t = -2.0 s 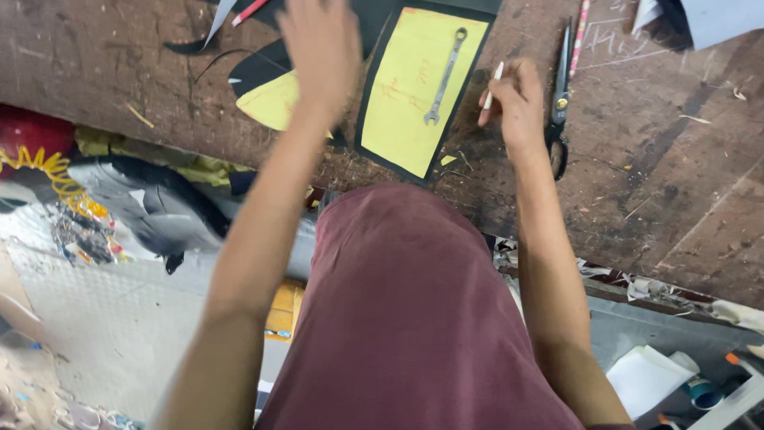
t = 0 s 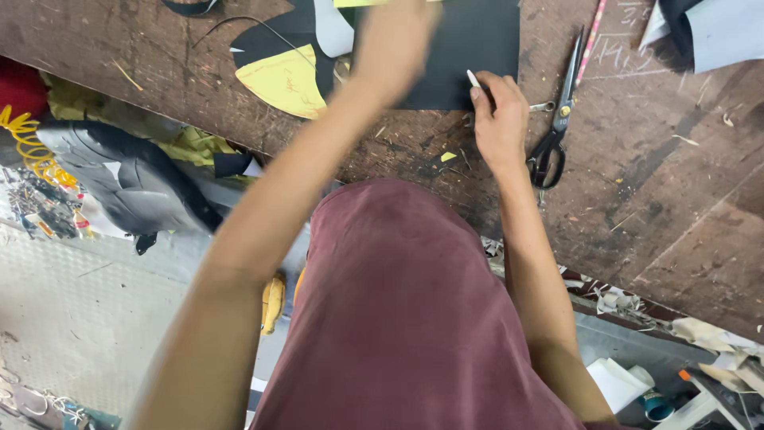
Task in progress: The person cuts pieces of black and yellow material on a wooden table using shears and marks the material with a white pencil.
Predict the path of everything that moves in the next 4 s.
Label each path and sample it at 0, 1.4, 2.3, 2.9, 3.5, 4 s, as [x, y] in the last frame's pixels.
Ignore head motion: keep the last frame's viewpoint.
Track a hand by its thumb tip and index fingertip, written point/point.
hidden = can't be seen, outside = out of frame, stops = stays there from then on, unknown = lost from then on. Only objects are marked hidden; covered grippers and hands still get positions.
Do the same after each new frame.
white marking pencil: [474, 80] [431, 34] [442, 28] [446, 28] [424, 64] [430, 59]
rectangular yellow pattern: [364, 2] outside stops
rectangular black material piece: [460, 54] [419, 47] stops
left hand: [422, 49]/[427, 22] [422, 87]/[423, 14] [420, 90]/[431, 15] [421, 85]/[430, 11] [415, 93]/[427, 7] [415, 96]/[427, 8]
right hand: [477, 91]/[479, 76] [442, 42]/[437, 36] [453, 35]/[451, 32] [452, 34]/[452, 34] [437, 61]/[437, 62] [439, 66]/[438, 65]

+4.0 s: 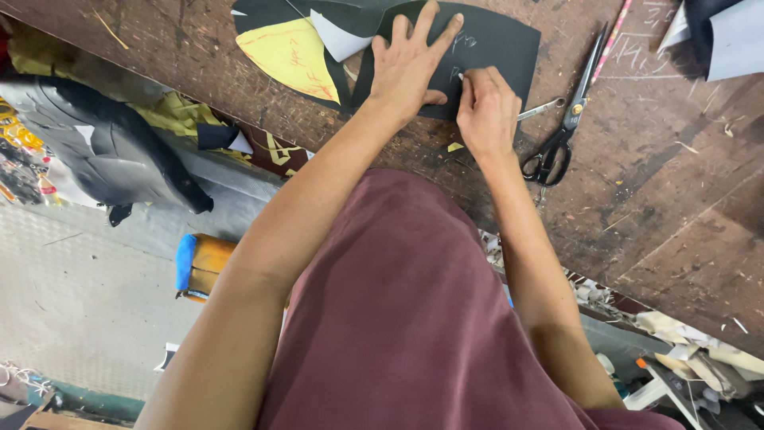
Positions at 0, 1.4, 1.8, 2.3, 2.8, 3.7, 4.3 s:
white marking pencil: [461, 76] hidden [514, 141] [448, 140] [477, 127] [401, 107] [355, 94]
curved triangular yellow pattern: [290, 57] [290, 57] [290, 57] [306, 104] [384, 144] [454, 79] [454, 79]
curved triangular black material piece: [326, 62] [326, 62] [326, 62] [303, 94] [399, 111] [391, 65] [391, 65]
right hand: [466, 83]/[465, 81] [521, 139]/[515, 127] [499, 151]/[515, 119] [445, 138]/[436, 133] [466, 126]/[462, 114] [539, 83]/[533, 82] [366, 97]/[362, 83]

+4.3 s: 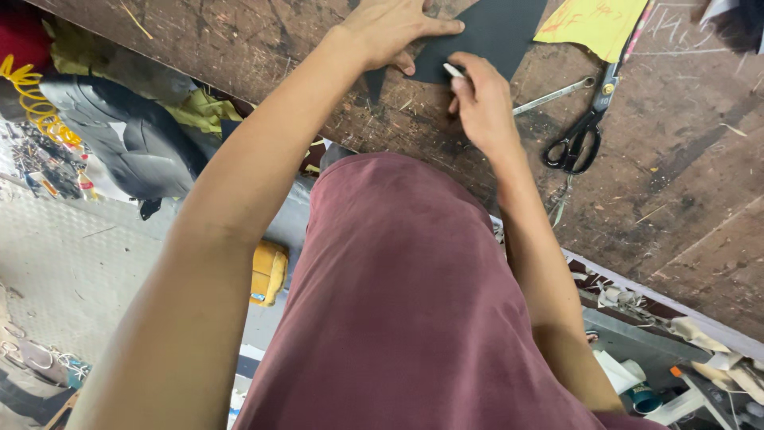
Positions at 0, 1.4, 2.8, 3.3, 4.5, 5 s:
black-handled shears: [603, 96] [603, 96] [570, 117] [535, 157] [482, 146] [491, 147]
white marking pencil: [454, 72] hidden [612, 111] stops
curved triangular black material piece: [483, 38] [483, 38] [451, 76] [453, 68] [452, 63] [450, 69]
right hand: [457, 78]/[454, 63] [624, 110]/[634, 77] [542, 168]/[578, 155] [522, 216]/[532, 212] [481, 210]/[473, 196] [491, 206]/[485, 192]

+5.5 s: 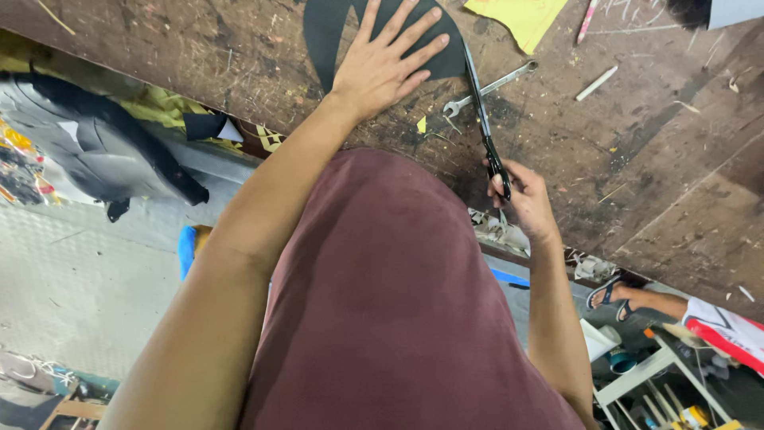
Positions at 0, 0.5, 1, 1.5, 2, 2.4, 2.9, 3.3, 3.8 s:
black-handled shears: [482, 119] [490, 116] [543, 125] [571, 83] [571, 75] [570, 27] stops
curved triangular yellow pattern: [521, 18] [521, 18] [521, 18] [521, 18] [521, 18] [521, 18] outside outside outside
curved triangular black material piece: [424, 45] [423, 50] [419, 44] [396, 51] hidden hidden hidden hidden hidden
left hand: [428, 75]/[444, 38] [426, 79]/[438, 39] [417, 69]/[432, 18] [408, 33]/outside outside outside outside outside outside
right hand: [491, 180]/[486, 166] [505, 169]/[499, 155] [532, 176]/[524, 164] [536, 143]/[561, 127] [532, 139]/[558, 125] [524, 52]/[551, 25] outside outside outside

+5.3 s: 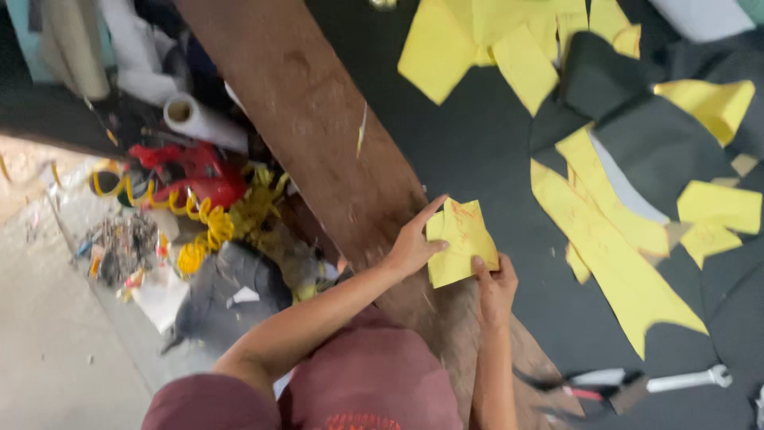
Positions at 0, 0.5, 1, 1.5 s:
rectangular yellow pattern: [461, 245] outside hidden hidden
left hand: [445, 248]/[441, 197] outside [311, 39]/[306, 19] [458, 220]/[468, 218]
right hand: [478, 263]/[482, 257] [446, 228]/[452, 228] [419, 195]/[427, 187] [463, 303]/[477, 296]

